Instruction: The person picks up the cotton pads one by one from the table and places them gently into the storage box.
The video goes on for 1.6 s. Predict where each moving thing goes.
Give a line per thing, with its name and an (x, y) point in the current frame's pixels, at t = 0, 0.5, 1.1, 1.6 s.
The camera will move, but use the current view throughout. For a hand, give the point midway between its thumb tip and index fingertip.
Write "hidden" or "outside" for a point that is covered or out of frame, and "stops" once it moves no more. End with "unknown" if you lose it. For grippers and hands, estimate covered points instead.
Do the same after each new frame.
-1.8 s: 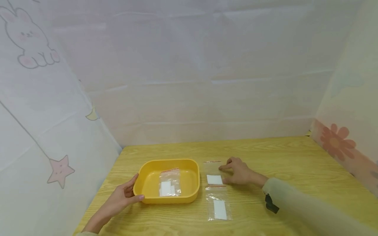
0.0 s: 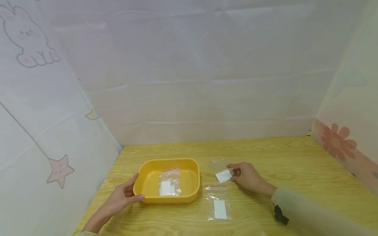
clear zip bag with white cotton pad: (222, 172) (223, 172) (223, 169) (212, 160)
right hand: (232, 174) (231, 171) (230, 170) (218, 160)

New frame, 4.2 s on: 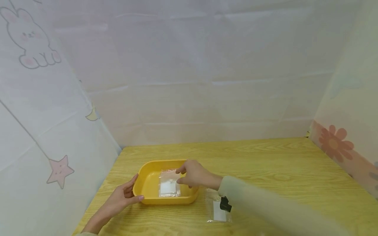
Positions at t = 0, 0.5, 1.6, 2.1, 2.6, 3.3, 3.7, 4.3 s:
clear zip bag with white cotton pad: (217, 207) (217, 207) (223, 190) (224, 189) (223, 186) (226, 192) (228, 194) (223, 184)
right hand: (180, 180) (217, 192) (233, 193) (234, 193) (233, 186) (234, 186) (232, 189) (229, 180)

